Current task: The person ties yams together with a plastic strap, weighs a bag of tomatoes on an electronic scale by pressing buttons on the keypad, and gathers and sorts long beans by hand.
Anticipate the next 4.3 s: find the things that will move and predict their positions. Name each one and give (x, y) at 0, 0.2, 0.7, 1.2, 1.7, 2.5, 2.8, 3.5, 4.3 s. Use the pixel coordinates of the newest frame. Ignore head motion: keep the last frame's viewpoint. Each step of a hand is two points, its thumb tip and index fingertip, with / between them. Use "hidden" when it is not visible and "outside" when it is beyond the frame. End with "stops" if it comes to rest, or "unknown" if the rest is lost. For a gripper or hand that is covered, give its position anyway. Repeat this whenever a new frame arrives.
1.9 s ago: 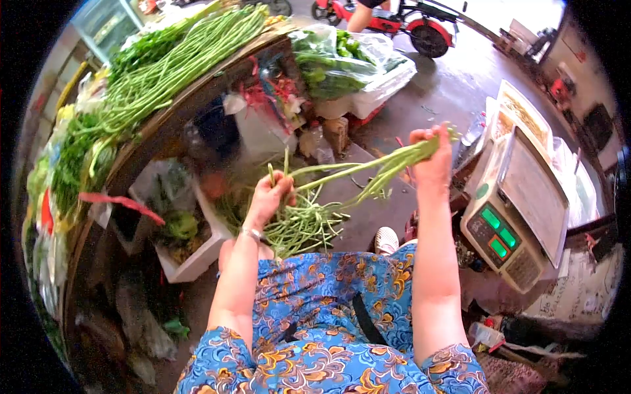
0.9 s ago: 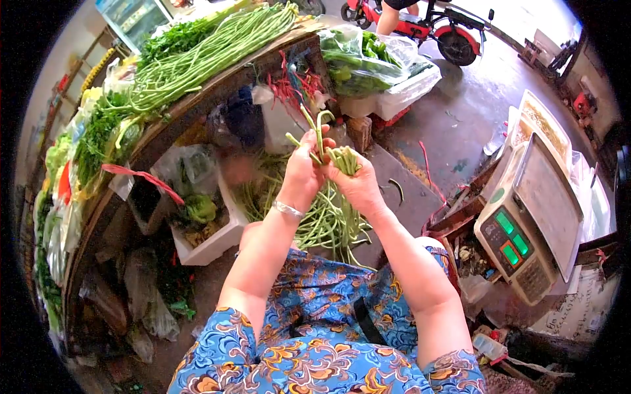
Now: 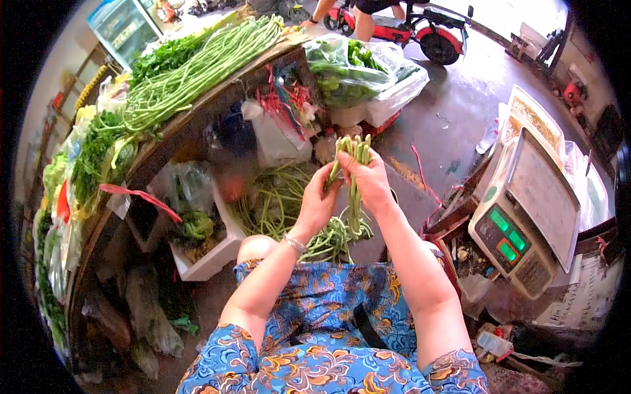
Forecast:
thick aligned bunch of long beans: (355, 177) (354, 183) (359, 180) (385, 174) (408, 173) (420, 176) (414, 172) (405, 153) (382, 180)
small handful of long beans: (331, 179) (338, 180) (338, 185) (307, 178) (292, 182) hidden hidden hidden hidden
handful of curved long beans: hidden hidden hidden hidden hidden hidden hidden (334, 227) (244, 165)
left hand: (338, 182)/(336, 164) (335, 187)/(337, 170) (332, 194)/(338, 182) (286, 189)/(288, 179) (233, 183)/(237, 176) (253, 180)/(253, 168) (318, 214)/(314, 213) (337, 234)/(330, 226) (258, 148)/(258, 143)
right hand: (343, 152)/(344, 153) (337, 158)/(338, 160) (348, 160)/(342, 157) (417, 132)/(407, 138) (449, 132)/(440, 136) (444, 137)/(442, 131) (417, 140)/(413, 137) (393, 144)/(390, 141) (375, 150)/(369, 150)

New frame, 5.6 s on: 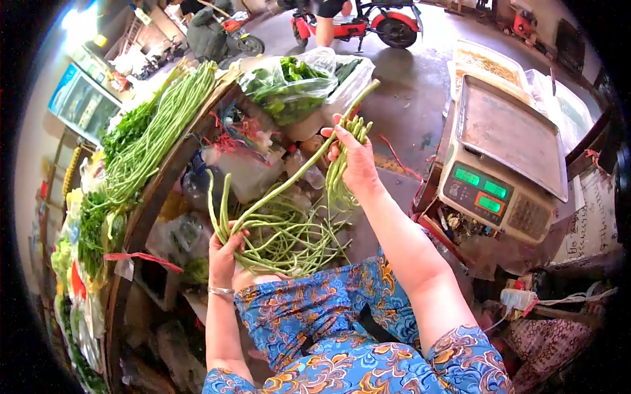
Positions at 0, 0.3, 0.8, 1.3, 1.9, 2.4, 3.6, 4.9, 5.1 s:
thick aligned bunch of long beans: (342, 163) (357, 151) (364, 158) (328, 177) (290, 194) (290, 193) (340, 183) (315, 198) (298, 189)
handful of curved long beans: (232, 236) (227, 239) (226, 240) (242, 222) (265, 210) (269, 208) (238, 216) hidden hidden
a few thin long beans: hidden hidden hidden hidden hidden hidden hidden (311, 221) (297, 212)
left hand: (240, 233)/(240, 223) (234, 232)/(232, 223) (220, 227)/(221, 224) (251, 213)/(251, 208) (275, 208)/(278, 200) (279, 213)/(279, 201) (213, 207)/(216, 201) (304, 230)/(304, 224) (294, 217)/(294, 214)
right hand: (341, 127)/(337, 117) (356, 117)/(353, 108) (373, 115)/(366, 112) (313, 152)/(314, 149) (273, 174)/(275, 171) (279, 171)/(280, 171) (342, 130)/(342, 141) (316, 138)/(324, 145) (304, 145)/(311, 153)

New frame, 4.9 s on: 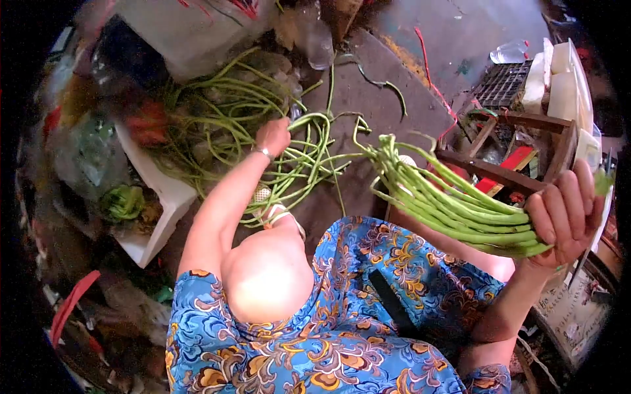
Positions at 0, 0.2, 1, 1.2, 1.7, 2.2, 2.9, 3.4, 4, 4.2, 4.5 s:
thick aligned bunch of long beans: (463, 212) (497, 240) (500, 218) (515, 222) (519, 222) (515, 188) (516, 225) (490, 244) (468, 255) (469, 247) (480, 263)
a few thin long beans: (301, 120) (290, 110) (420, 249) (434, 274) (427, 291) (464, 323) (241, 299) (372, 389) (446, 293) (442, 272) (431, 263)
left hand: (286, 133)/(286, 123) (284, 120)/(280, 112) (367, 300)/(363, 291) (366, 325)/(357, 323) (376, 337)/(368, 329) (407, 369)/(405, 362) (228, 331)/(188, 301) outside/(358, 367) (434, 336)/(412, 312) (420, 308)/(396, 291) (403, 271)/(396, 238)
right hand: (599, 193)/(589, 209) (595, 198)/(580, 208) (564, 168)/(549, 115) (573, 183)/(567, 132) (574, 181)/(567, 159) (566, 146)/(558, 133) (570, 179)/(561, 165) (529, 215)/(510, 205) (522, 213)/(500, 203) (527, 199)/(511, 183) (524, 236)/(506, 223)

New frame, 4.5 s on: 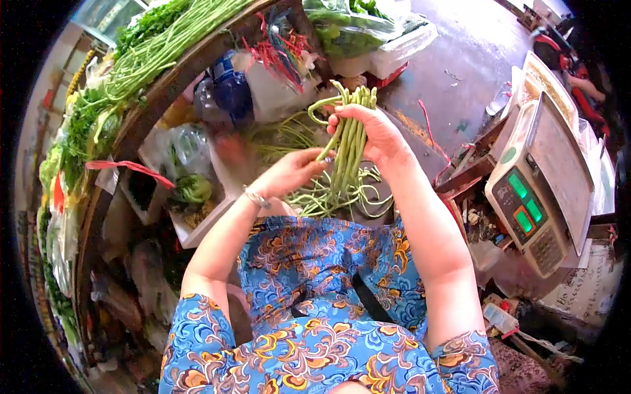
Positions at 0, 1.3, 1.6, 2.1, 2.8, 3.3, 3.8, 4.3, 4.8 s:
thick aligned bunch of long beans: (351, 140) (374, 130) (352, 122) (357, 125) (396, 129) (401, 131) (383, 134) (385, 130) (390, 135)
handful of green long beans: hidden (313, 209) (310, 196) (229, 114) (311, 112) (306, 130) (323, 153) (306, 150) (300, 148)
left hand: (323, 159)/(328, 157) (308, 220)/(301, 205) (303, 203)/(302, 199) (230, 122)/(241, 122) (310, 130)/(317, 121) (310, 143)/(316, 130) (327, 167)/(332, 152) (312, 157)/(318, 144) (306, 158)/(310, 143)
right hand: (344, 107)/(337, 108) (403, 79)/(404, 88) (375, 75)/(371, 78) (352, 90)/(352, 93) (403, 91)/(392, 84) (413, 91)/(405, 89) (378, 97)/(372, 90) (393, 88)/(385, 90) (391, 94)/(386, 94)

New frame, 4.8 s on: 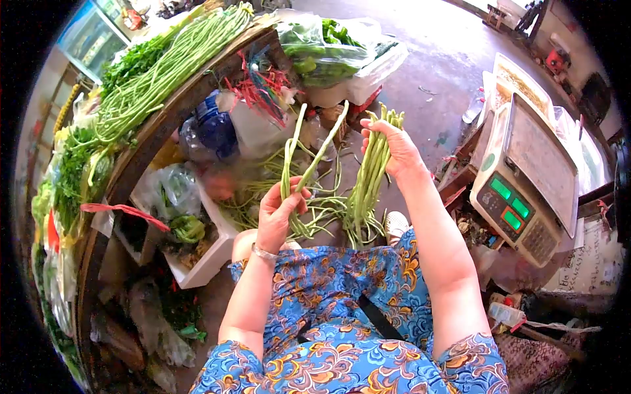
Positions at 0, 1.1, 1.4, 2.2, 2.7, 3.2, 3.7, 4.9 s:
thick aligned bunch of long beans: (374, 163) (369, 169) (361, 170) (394, 157) (346, 164) (337, 168) (330, 164) (325, 149)
handful of green long beans: (291, 185) (309, 185) (325, 191) hidden hidden hidden hidden hidden
left hand: (298, 194)/(300, 179) (300, 195)/(309, 187) (311, 195)/(316, 190) (213, 174)/(213, 164) (278, 211)/(278, 210) (290, 198)/(289, 195) (296, 208)/(297, 209) (211, 168)/(210, 166)
right hand: (371, 124)/(366, 124) (365, 129)/(355, 126) (363, 140)/(348, 136) (440, 115)/(434, 108) (376, 113)/(383, 111) (359, 117)/(368, 116) (347, 117)/(357, 116) (329, 123)/(328, 121)

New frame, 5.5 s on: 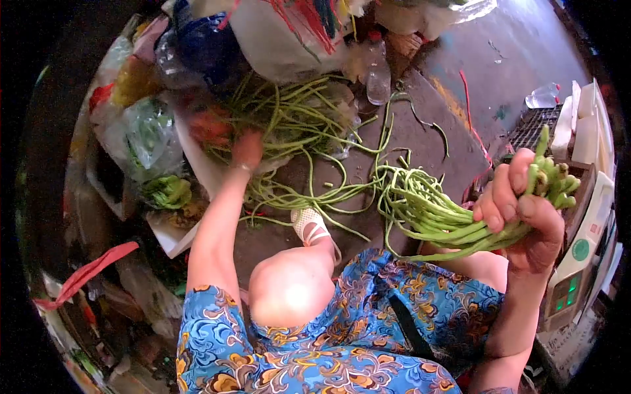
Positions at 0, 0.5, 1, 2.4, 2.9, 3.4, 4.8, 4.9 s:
thick aligned bunch of long beans: (468, 227) (493, 265) (508, 291) (544, 286) (547, 306) (530, 318) (533, 279) (531, 273)
a few curled long beans: (251, 148) (214, 162) hidden (439, 352) outside hidden outside outside
left hand: (259, 144)/(257, 137) (225, 161)/(226, 156) unknown
right hand: (531, 205)/(517, 176) (516, 226)/(510, 198) (542, 262)/(541, 238) (591, 259)/(597, 219) (591, 281)/(597, 257) (570, 298)/(570, 282) (580, 245)/(584, 222) (577, 240)/(581, 217)

